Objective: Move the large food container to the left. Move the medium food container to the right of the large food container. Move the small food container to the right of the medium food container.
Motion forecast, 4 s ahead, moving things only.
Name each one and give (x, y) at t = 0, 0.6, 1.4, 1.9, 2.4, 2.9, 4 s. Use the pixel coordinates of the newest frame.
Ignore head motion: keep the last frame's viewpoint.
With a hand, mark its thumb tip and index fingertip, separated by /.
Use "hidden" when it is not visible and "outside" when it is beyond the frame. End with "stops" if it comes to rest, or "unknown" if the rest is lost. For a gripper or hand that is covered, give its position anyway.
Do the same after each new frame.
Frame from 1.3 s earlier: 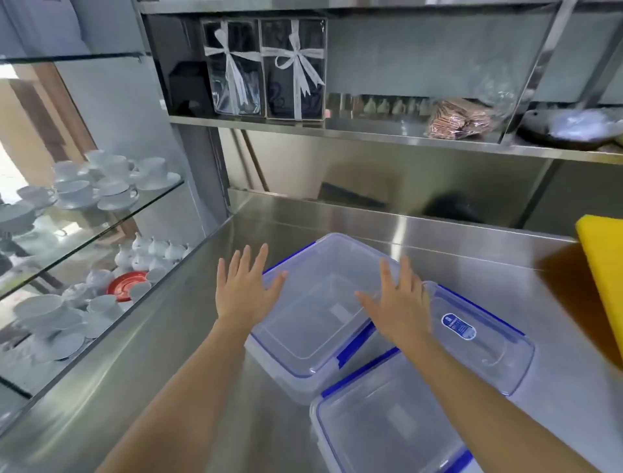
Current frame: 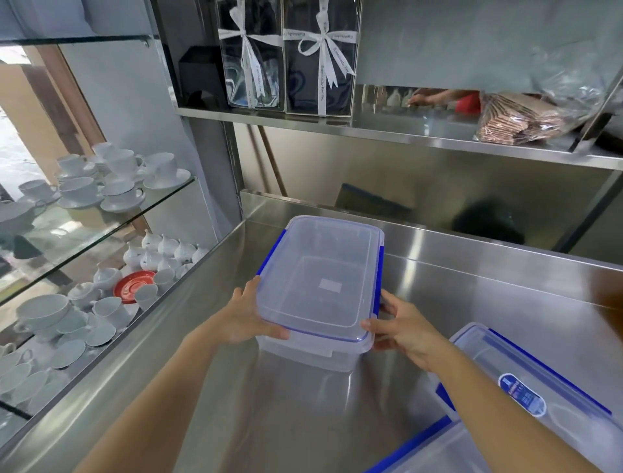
large clear food container with blue clips: (321, 288) (314, 268) (303, 263) stops
clear food container with blue label: (531, 402) (531, 402) (511, 401) (488, 360) (464, 334) (417, 276) (415, 277)
smaller unlabeled clear food container with blue clips: (438, 456) (438, 456) (438, 456) (438, 456) (438, 456) (438, 456) outside
left hand: (289, 335)/(262, 274) (286, 302)/(270, 254) (474, 390)/(448, 395) (520, 392)/(456, 315) (468, 381)/(463, 327) (407, 303)/(387, 272) (439, 469)/(432, 446)
right hand: (357, 324)/(360, 291) (343, 291)/(356, 271) (511, 360)/(526, 356) (516, 350)/(525, 343) (486, 393)/(490, 329) (432, 306)/(439, 283) (448, 435)/(452, 424)

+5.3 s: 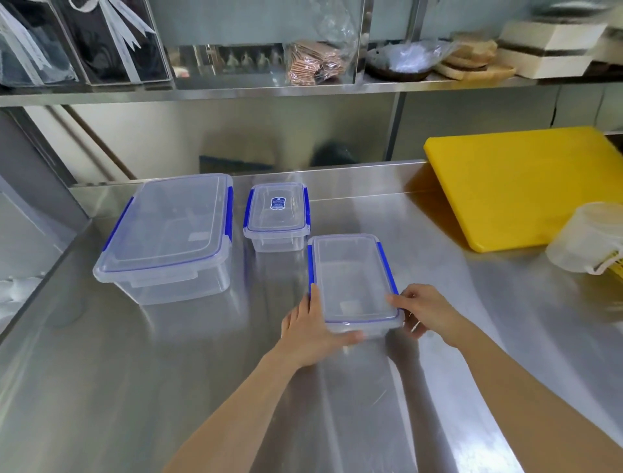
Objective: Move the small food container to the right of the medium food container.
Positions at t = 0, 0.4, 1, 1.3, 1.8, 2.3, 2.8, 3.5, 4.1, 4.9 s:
clear food container with blue label: (277, 214) (277, 214) (277, 214) (277, 214) (277, 214) (277, 214) (281, 212) (298, 211) stops
smaller unlabeled clear food container with blue clips: (352, 283) (354, 260) (349, 220) (347, 214) (355, 212) (397, 207) (403, 207) stops
left hand: (360, 327)/(318, 283) (340, 287)/(329, 258) (350, 244)/(332, 214) (350, 233)/(331, 208) (338, 218)/(337, 214) (384, 215)/(380, 212) (274, 205)/(259, 200) (290, 216)/(265, 209) (200, 184)/(184, 181) (125, 236)/(95, 229)
right hand: (384, 297)/(393, 305) (379, 288)/(384, 262) (376, 231)/(382, 216) (375, 224)/(380, 210) (376, 212)/(379, 202) (420, 209)/(424, 199) (334, 210)/(340, 198) (312, 211)/(314, 201) (267, 201)/(271, 192) (172, 238)/(209, 218)

